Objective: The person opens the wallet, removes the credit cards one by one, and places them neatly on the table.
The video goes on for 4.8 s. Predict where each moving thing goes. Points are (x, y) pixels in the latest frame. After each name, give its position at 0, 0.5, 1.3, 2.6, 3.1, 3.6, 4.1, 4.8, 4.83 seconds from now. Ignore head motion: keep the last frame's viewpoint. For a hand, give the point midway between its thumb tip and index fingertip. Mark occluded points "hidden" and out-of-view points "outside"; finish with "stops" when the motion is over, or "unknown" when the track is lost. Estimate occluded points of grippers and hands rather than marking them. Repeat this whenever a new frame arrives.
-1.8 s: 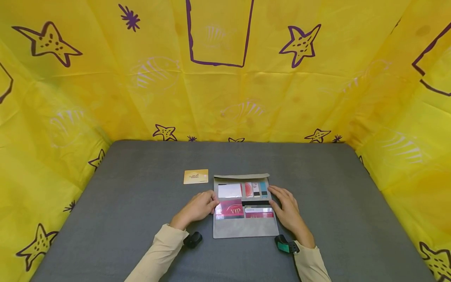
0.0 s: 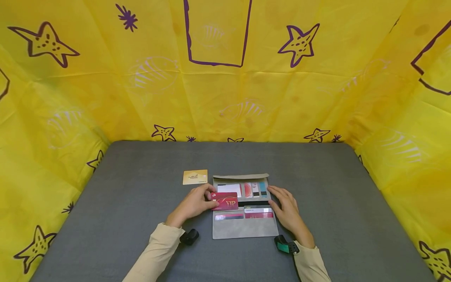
red VIP card: (225, 201) (224, 200) (204, 193) (168, 184) (167, 180) stops
left hand: (215, 200) (214, 203) (194, 195) (157, 187) (156, 182) (157, 180) (157, 178) (161, 181) (161, 181)

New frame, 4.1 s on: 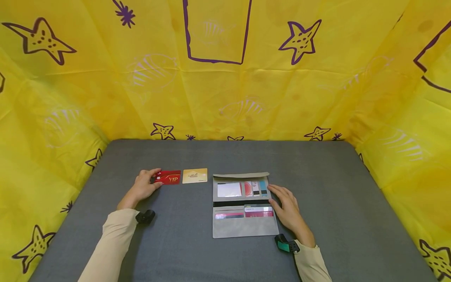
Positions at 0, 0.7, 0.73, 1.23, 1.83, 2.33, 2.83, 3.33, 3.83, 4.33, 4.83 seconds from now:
left hand: (156, 177) (160, 180) (161, 180) (176, 185) (193, 193) (207, 201) (215, 211) (218, 217) stops

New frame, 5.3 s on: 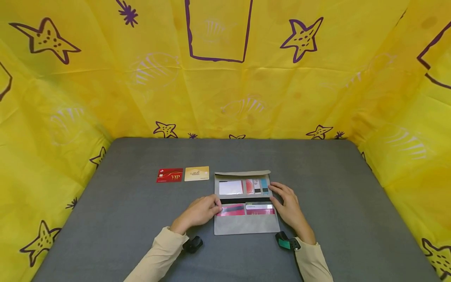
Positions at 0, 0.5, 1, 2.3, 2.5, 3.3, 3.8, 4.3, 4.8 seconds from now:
red card with magnetic stripe: (231, 210) (231, 208) (231, 208) (230, 208) (230, 208) (230, 208) (230, 207) (229, 205) (218, 197)
left hand: (218, 211) (217, 206) (218, 208) (217, 208) (217, 207) (218, 208) (218, 206) (218, 203) (206, 194)
right hand: (268, 194) (268, 194) (268, 194) (267, 207) stops

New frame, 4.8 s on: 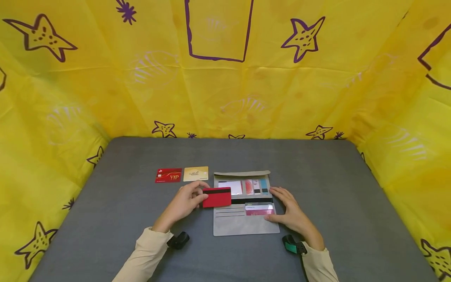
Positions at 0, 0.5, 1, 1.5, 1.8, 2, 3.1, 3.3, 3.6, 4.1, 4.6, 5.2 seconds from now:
red card with magnetic stripe: (217, 197) (191, 191) (168, 188) (149, 185) (143, 187) (140, 186) (139, 179) stops
left hand: (206, 195) (179, 185) (155, 182) (136, 179) (129, 180) (123, 179) (130, 180) (130, 178) (132, 178) (133, 178) (149, 180) (183, 188)

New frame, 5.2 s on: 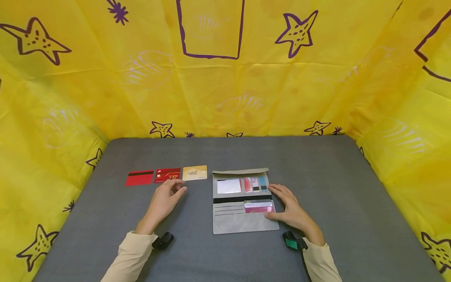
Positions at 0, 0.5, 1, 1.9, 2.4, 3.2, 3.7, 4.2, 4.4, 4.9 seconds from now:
black VIP card: (258, 201) (258, 201) (258, 201) (258, 200) (258, 201) (257, 198) (256, 194) (257, 194) (256, 192) (241, 191)
left hand: (181, 187) (207, 195) (230, 202) (243, 204) (242, 202) (241, 198) (241, 194) (243, 193) (241, 189) (226, 186)

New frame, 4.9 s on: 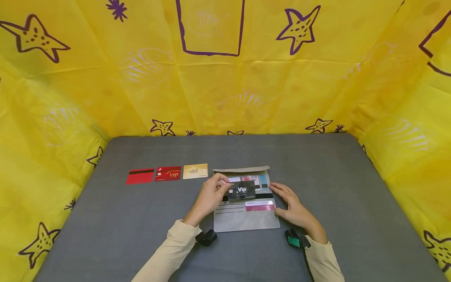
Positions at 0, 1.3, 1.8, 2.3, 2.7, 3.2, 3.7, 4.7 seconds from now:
black VIP card: (242, 190) (197, 189) stops
left hand: (227, 185) (184, 184) (181, 185) (181, 184) (181, 184) (190, 186) (212, 191) (243, 203)

